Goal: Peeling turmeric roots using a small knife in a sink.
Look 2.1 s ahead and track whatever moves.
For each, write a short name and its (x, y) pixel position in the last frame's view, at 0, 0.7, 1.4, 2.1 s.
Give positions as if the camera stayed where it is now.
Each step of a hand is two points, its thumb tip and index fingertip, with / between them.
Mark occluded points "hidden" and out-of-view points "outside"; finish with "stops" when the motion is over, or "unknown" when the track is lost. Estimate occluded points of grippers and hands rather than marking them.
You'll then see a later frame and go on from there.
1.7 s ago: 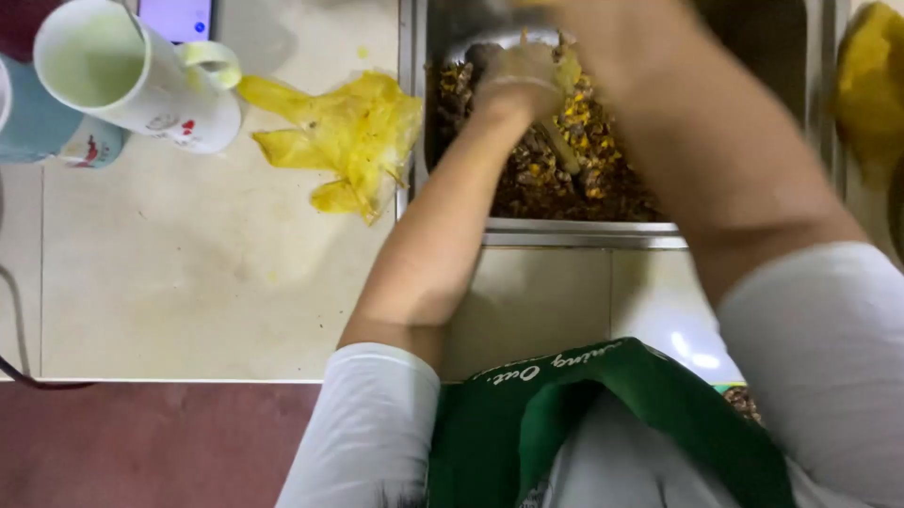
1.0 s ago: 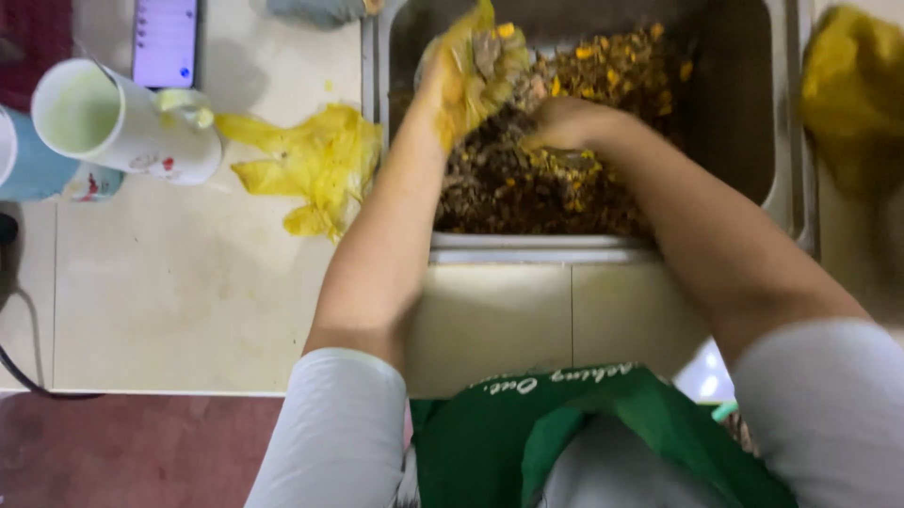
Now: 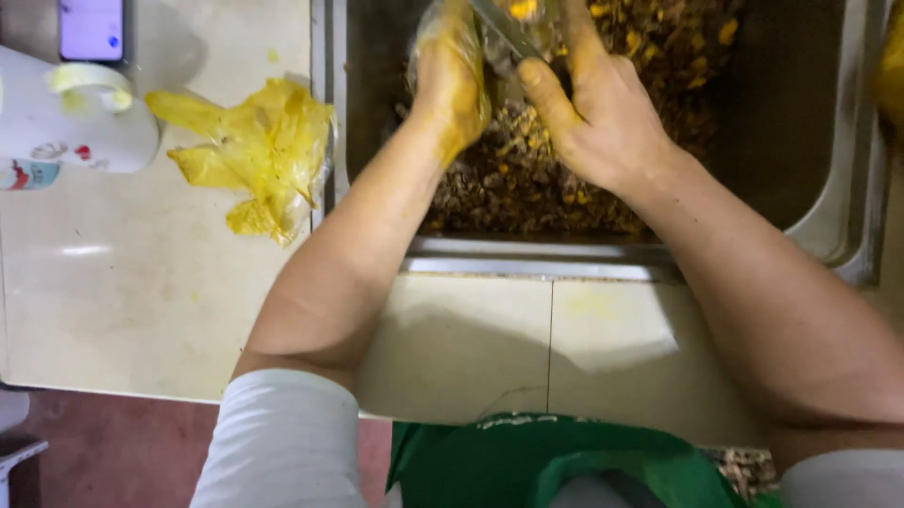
small knife: (525, 51) (538, 30) (607, 77) (609, 80)
knobby turmeric root: (517, 17) (535, 27) (559, 41) (525, 49)
left hand: outside (509, 8)/(531, 24) (571, 32)/(572, 47) (538, 1)/outside
right hand: (525, 69)/outside (552, 43)/(554, 22) (605, 11)/(559, 93) (593, 30)/(580, 76)

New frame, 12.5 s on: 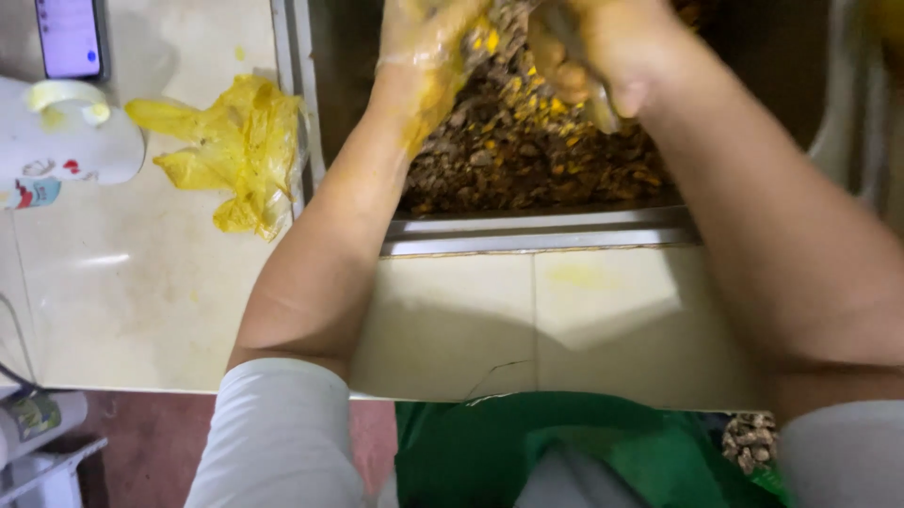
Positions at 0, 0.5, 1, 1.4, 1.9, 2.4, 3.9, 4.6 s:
small knife: (582, 63) (457, 55) (549, 2) outside (497, 36) (505, 24) (593, 81) (501, 62)
knobby turmeric root: hidden hidden hidden (498, 14) (493, 17) (527, 11) (526, 30) (483, 26)
right hand: (546, 13)/(553, 41) (492, 54)/(502, 67) (550, 16)/outside outside (518, 63)/outside (527, 45)/outside outside/(583, 72) (498, 78)/(498, 19)

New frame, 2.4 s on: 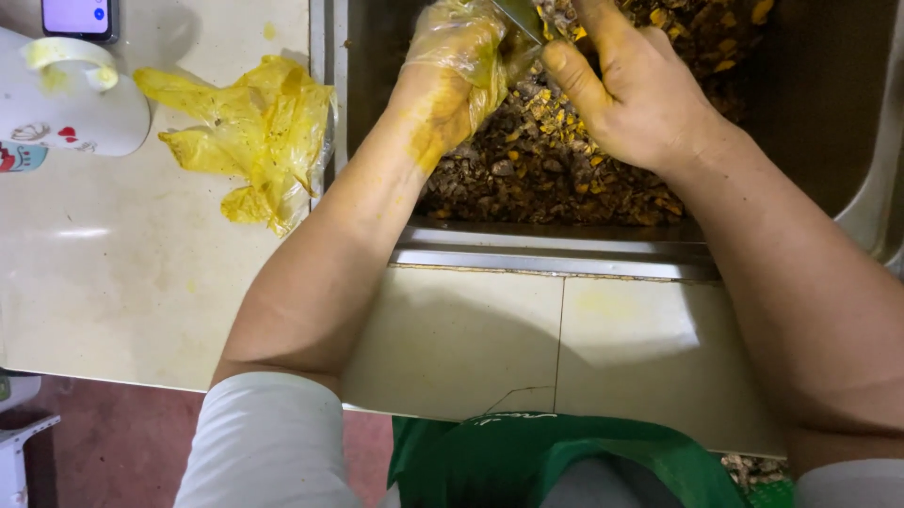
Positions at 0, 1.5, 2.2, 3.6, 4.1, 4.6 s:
small knife: (531, 27) (611, 93) (522, 63) (515, 54) (614, 99) (564, 73)
knobby turmeric root: (551, 17) (553, 34) (505, 26) (505, 22) (530, 48) (534, 50)
left hand: (517, 23)/(515, 3) (552, 34)/outside (468, 9)/(481, 19) (487, 55)/(496, 63) outside/(515, 43) (534, 12)/(509, 19)
right hand: (552, 49)/outside outside/(603, 82) (520, 79)/(524, 21) (526, 72)/(516, 8) (593, 7)/(592, 93) (549, 28)/(568, 96)

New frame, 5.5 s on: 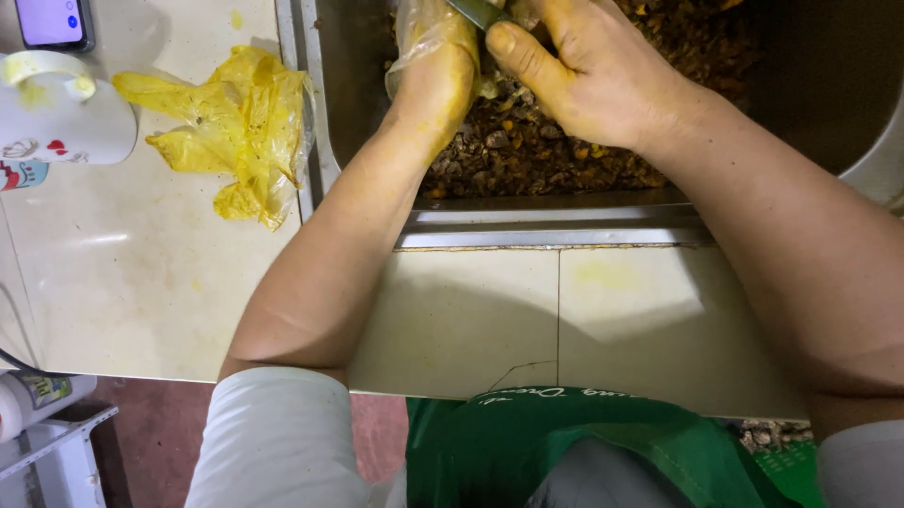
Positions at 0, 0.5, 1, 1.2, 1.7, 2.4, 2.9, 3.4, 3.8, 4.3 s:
small knife: (487, 17) (482, 25) outside (469, 39) (477, 13) (477, 8) (473, 19) (570, 80) (478, 19) (468, 18)
knobby turmeric root: (514, 11) (488, 4) outside outside outside outside outside (497, 1) outside outside
left hand: outside/(489, 5) (464, 2)/(476, 14) outside/(479, 33) (446, 0)/(452, 9) outside/(464, 17) outside outside/(460, 3) outside/(480, 11) outside/(453, 6) outside/(450, 22)
right hand: (496, 35)/(503, 18) (489, 45)/(498, 10) (504, 3)/(526, 39) (478, 52)/(490, 14) (490, 36)/(488, 19) (495, 36)/outside (489, 40)/outside outside/(507, 17) (491, 38)/(499, 20) (484, 44)/outside

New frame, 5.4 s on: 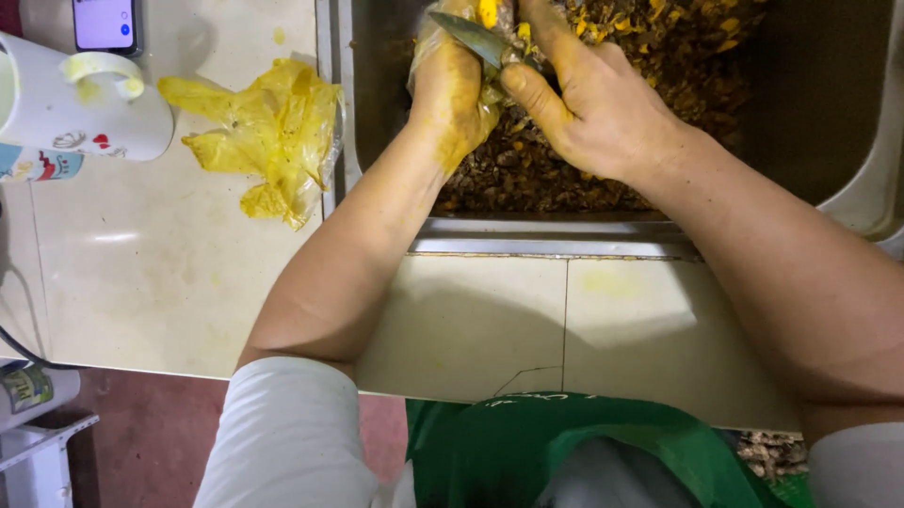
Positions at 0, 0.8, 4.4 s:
small knife: (497, 52) (510, 48) (564, 127)
knobby turmeric root: (500, 18) (524, 33) (501, 48)
left hand: outside/(483, 11) outside/(489, 14) (480, 20)/(474, 46)
right hand: (508, 71)/outside (521, 65)/(520, 10) (527, 29)/(546, 123)

